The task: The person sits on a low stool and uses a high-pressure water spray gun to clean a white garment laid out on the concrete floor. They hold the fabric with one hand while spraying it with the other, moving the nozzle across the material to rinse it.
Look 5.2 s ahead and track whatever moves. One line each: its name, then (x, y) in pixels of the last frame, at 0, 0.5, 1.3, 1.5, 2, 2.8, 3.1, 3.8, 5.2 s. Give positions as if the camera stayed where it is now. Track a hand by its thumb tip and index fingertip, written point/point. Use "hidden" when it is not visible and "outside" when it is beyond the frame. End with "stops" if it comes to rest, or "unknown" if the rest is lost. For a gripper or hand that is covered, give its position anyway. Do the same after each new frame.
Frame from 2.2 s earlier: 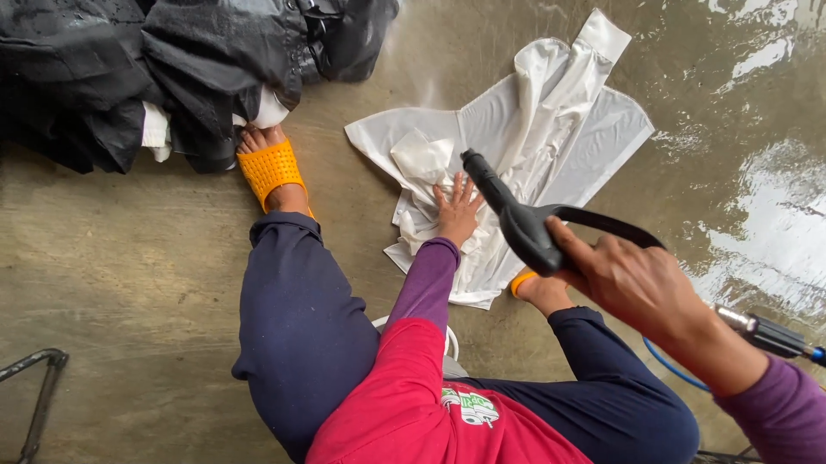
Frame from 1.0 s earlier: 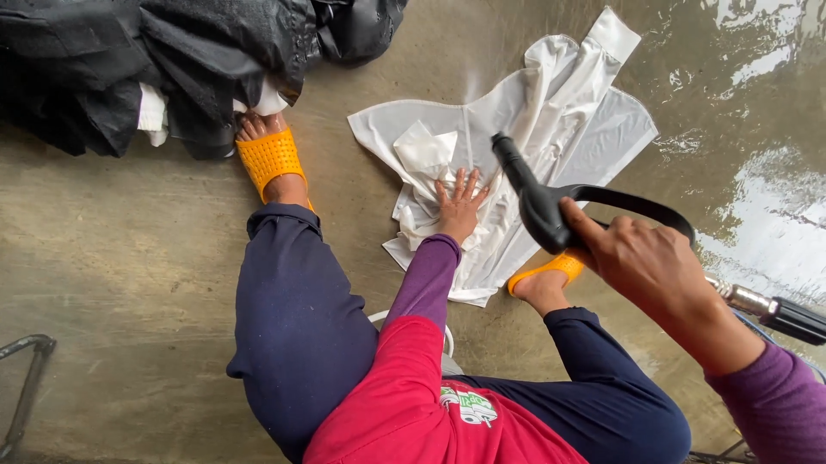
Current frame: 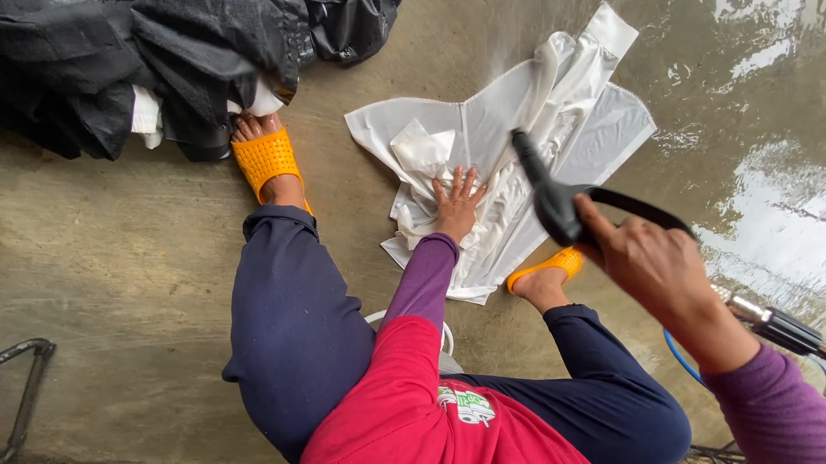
black pressure spray gun: (559, 210) (579, 178) (558, 217) (521, 254) (531, 266) (499, 290) (508, 280) (567, 265) (536, 236)
left hand: (465, 208)/(487, 183) (464, 207)/(486, 185) (463, 208)/(485, 186) (466, 205)/(482, 189) (468, 206)/(479, 191) (459, 214)/(480, 188) (466, 219)/(473, 190) (422, 155)/(422, 145) (462, 160)/(458, 117)
right hand: (580, 245)/(584, 195) (591, 220)/(608, 165) (571, 256)/(578, 208) (546, 291)/(543, 238) (551, 314)/(554, 266) (515, 329)/(527, 309) (523, 322)/(532, 312) (573, 313)/(572, 305) (546, 283)/(554, 271)

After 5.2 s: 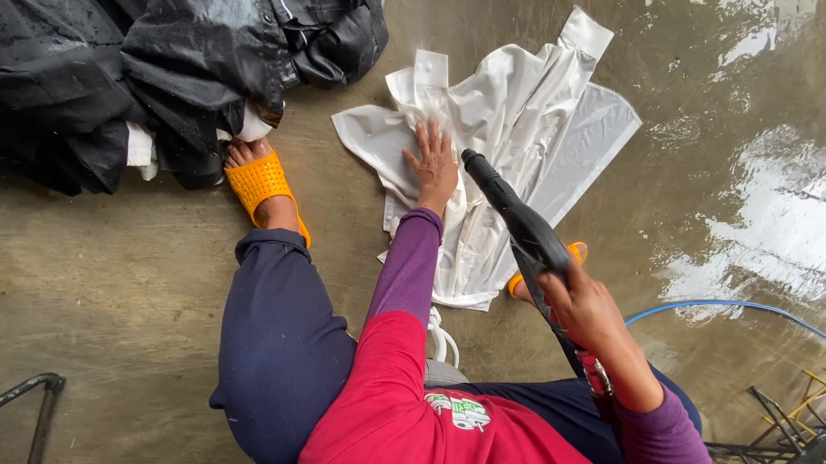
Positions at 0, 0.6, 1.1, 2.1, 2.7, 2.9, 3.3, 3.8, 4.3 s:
black pressure spray gun: (529, 232) (537, 213) (529, 238) (605, 271) (600, 309) (603, 311) (623, 301) (589, 299) (621, 290)
white shirt: (493, 152) (491, 158) (493, 154) (501, 179) (485, 177) (494, 172) (524, 198) (503, 198) (531, 203)
left hand: (455, 165)/(448, 124) (452, 167)/(447, 127) (440, 156)/(441, 140) (426, 124)/(420, 125) (394, 162)/(391, 156) (451, 157)/(425, 137) (557, 199)/(552, 193) (417, 178)/(402, 166) (479, 139)/(486, 123)
right hand: (542, 277)/(550, 266) (543, 265)/(554, 231) (539, 279)/(546, 265) (604, 317)/(597, 325) (605, 360)/(595, 358) (607, 362)/(595, 367) (628, 351)/(610, 358) (596, 346)/(589, 344) (620, 342)/(610, 342)

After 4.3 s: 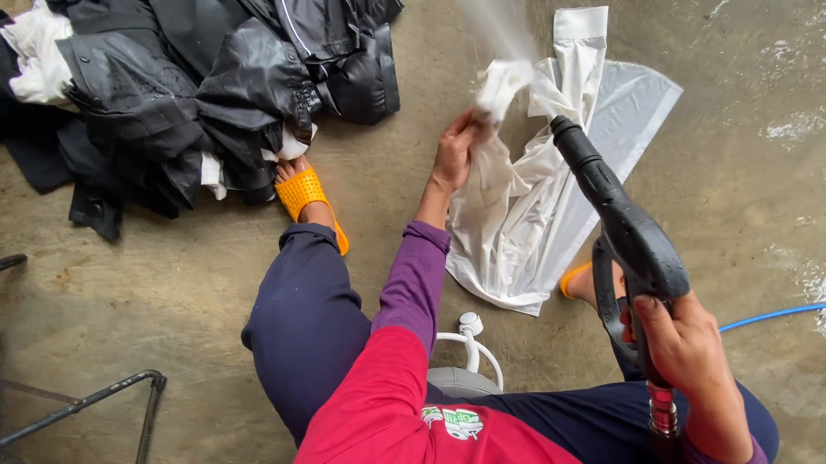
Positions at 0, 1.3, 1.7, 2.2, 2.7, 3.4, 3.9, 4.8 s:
black pressure spray gun: (635, 241) (536, 252) (534, 253) (534, 256) (527, 262) (520, 245) (522, 272) (518, 270)
left hand: (477, 126)/(482, 111) (450, 190)/(454, 179) (439, 178)/(437, 171) (433, 169)/(429, 160) (459, 192)/(456, 166) (468, 203)/(464, 182) (452, 206)/(447, 207) (436, 214)/(435, 211)
right hand: (642, 298)/(636, 303) (546, 294)/(558, 258) (543, 293)/(555, 258) (545, 292)/(557, 268) (536, 296)/(548, 270) (529, 283)/(541, 249) (534, 308)/(543, 277) (529, 304)/(538, 275)

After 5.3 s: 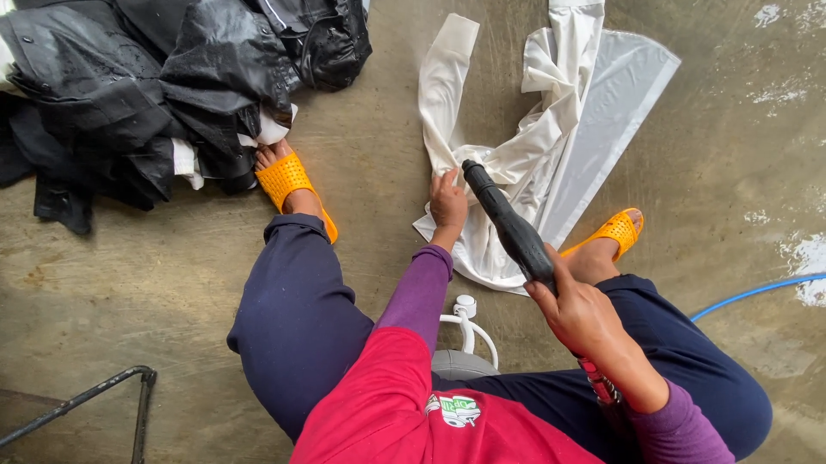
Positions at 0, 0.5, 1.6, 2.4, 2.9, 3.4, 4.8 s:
black pressure spray gun: (521, 241) (526, 223) (521, 224) (527, 214) (518, 220) (529, 200) (555, 201)
left hand: (453, 191)/(456, 170) (463, 195)/(471, 180) (463, 196)/(471, 181) (461, 194)/(470, 180) (460, 193)/(468, 181) (460, 192)/(468, 180) (423, 139)/(425, 121)
right hand: (532, 283)/(542, 246) (532, 270)/(546, 228) (528, 262)/(542, 226) (531, 257)/(546, 221) (524, 251)/(541, 215) (530, 243)/(550, 203) (566, 252)/(582, 221)

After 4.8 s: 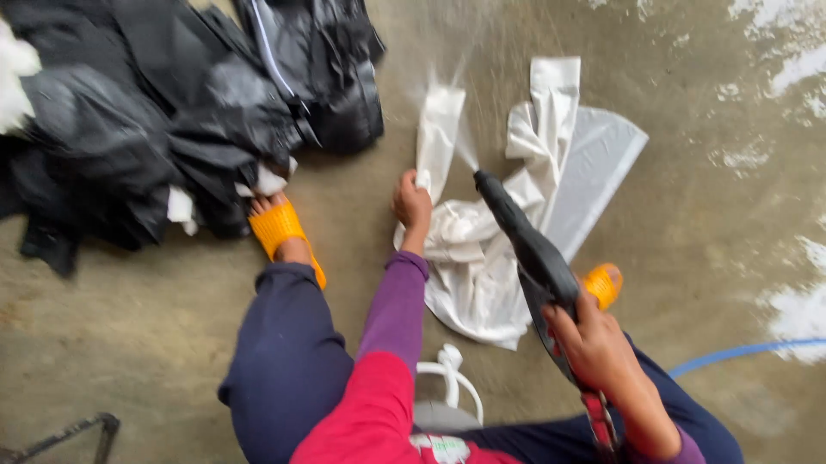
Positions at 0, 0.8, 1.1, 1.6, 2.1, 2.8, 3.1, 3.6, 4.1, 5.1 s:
black pressure spray gun: (539, 262) (520, 256) (508, 257) (512, 248) (514, 246) (513, 242) (521, 243) (541, 238) (585, 223) (527, 248)
left hand: (415, 191)/(417, 175) (450, 213)/(455, 188) (451, 214)/(456, 190) (453, 223)/(460, 202) (456, 228)/(462, 207) (456, 229)/(462, 206) (456, 210)/(459, 201) (429, 142)/(420, 139) (433, 103)/(438, 95) (436, 174)/(441, 169)
right hand: (551, 312)/(565, 281) (523, 303)/(541, 262) (513, 295)/(529, 260) (516, 290)/(536, 252) (517, 279)/(531, 255) (518, 284)/(531, 252) (525, 283)/(539, 261) (543, 277)/(553, 279) (591, 267)/(593, 276) (537, 280)/(540, 259)

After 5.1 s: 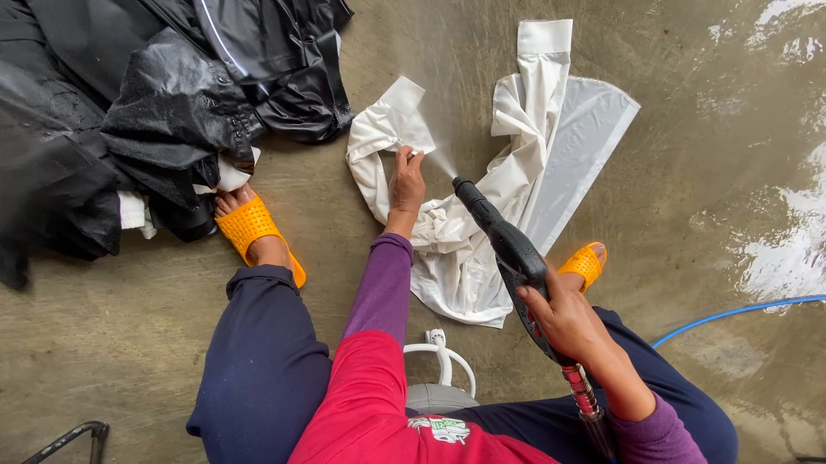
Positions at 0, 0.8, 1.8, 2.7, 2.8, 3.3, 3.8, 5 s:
black pressure spray gun: (515, 253) (509, 242) (520, 237) (491, 236) (490, 236) (509, 233) (536, 234) (508, 250)
left hand: (417, 161)/(422, 155) (416, 156)/(421, 156) (400, 134)/(382, 121) (387, 132)/(384, 131) (387, 132)/(384, 130) (384, 129)/(381, 131) (385, 125)/(386, 123) (416, 162)/(390, 118)
right hand: (525, 289)/(528, 263) (518, 274)/(524, 246) (526, 277)/(531, 246) (500, 276)/(508, 237) (499, 277)/(508, 236) (518, 276)/(524, 238) (543, 279)/(547, 258) (516, 281)/(522, 252)

